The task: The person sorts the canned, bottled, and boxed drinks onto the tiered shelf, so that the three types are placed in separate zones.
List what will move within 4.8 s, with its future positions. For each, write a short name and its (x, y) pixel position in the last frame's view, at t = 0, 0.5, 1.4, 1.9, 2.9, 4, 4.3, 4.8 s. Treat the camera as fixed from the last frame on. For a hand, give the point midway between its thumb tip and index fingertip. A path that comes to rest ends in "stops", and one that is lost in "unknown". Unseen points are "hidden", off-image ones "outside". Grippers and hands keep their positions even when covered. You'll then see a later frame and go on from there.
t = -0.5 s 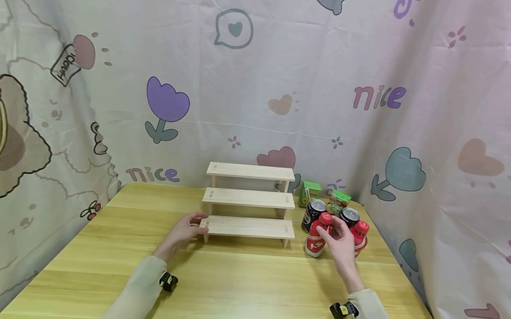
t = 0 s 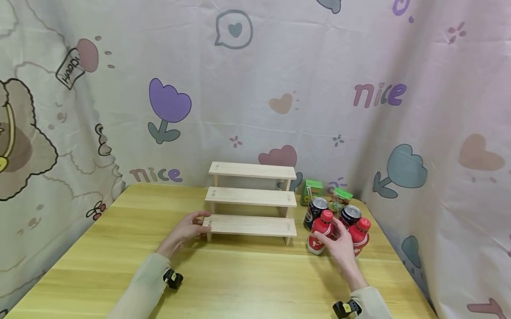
red and white drink bottle: (320, 233) (320, 233) (318, 224) (300, 211) (266, 191) (242, 162) (239, 150) (239, 149)
right hand: (319, 226) (318, 227) (318, 218) (299, 206) (264, 183) (237, 154) (234, 143) (233, 140)

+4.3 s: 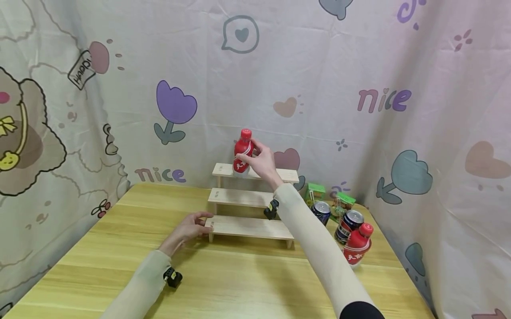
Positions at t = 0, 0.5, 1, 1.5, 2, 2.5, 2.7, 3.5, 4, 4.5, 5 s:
right hand: (238, 145) (237, 142) (236, 141) (236, 141) (242, 149) (247, 159) (248, 165) (267, 189) (288, 194) (315, 202) (342, 209)

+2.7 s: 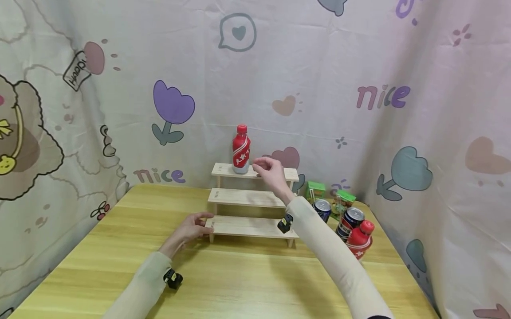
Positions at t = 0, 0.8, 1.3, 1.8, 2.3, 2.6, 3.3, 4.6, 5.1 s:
red and white drink bottle: (359, 241) (359, 241) (359, 241) (359, 241) (359, 241) (359, 241) (357, 244) (347, 230) (330, 220)
right hand: (247, 164) (267, 188) (288, 193) (315, 201) (343, 206) (355, 211) (358, 233) (349, 221) (334, 211)

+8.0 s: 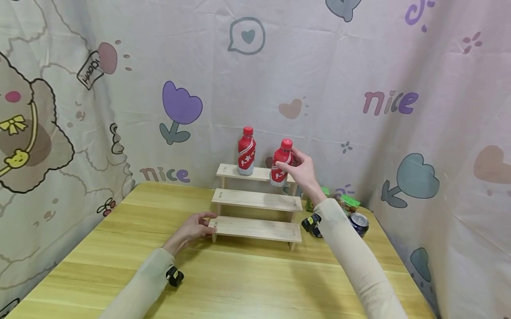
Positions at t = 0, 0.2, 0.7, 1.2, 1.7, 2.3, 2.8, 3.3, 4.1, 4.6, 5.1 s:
red and white drink bottle: (281, 163) (280, 161) (277, 157) (277, 155) stops
right hand: (278, 153) (276, 152) (274, 148) (272, 145) (268, 144) (269, 144) (279, 153) (287, 170) (305, 192) (319, 202) (319, 208)

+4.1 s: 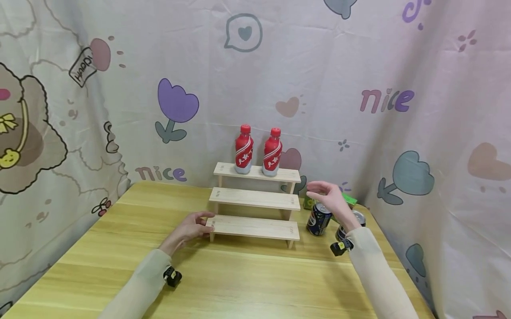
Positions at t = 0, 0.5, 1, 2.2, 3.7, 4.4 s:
dark blue Pepsi can: (319, 220) (319, 220) (319, 220) (319, 219) (314, 201) (296, 200)
right hand: (303, 190) (316, 200) (317, 205) (315, 213) (315, 189) (295, 186)

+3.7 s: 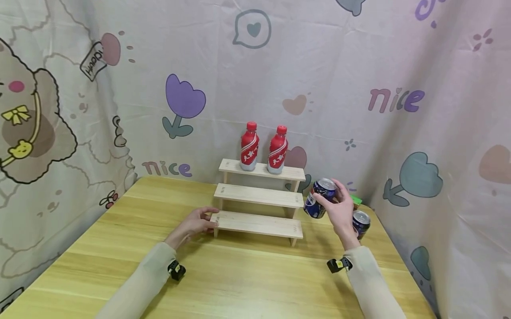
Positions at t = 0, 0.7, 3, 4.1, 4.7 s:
dark blue Pepsi can: (319, 198) (301, 195) hidden (246, 180) (246, 179)
right hand: (320, 187) (300, 184) unknown

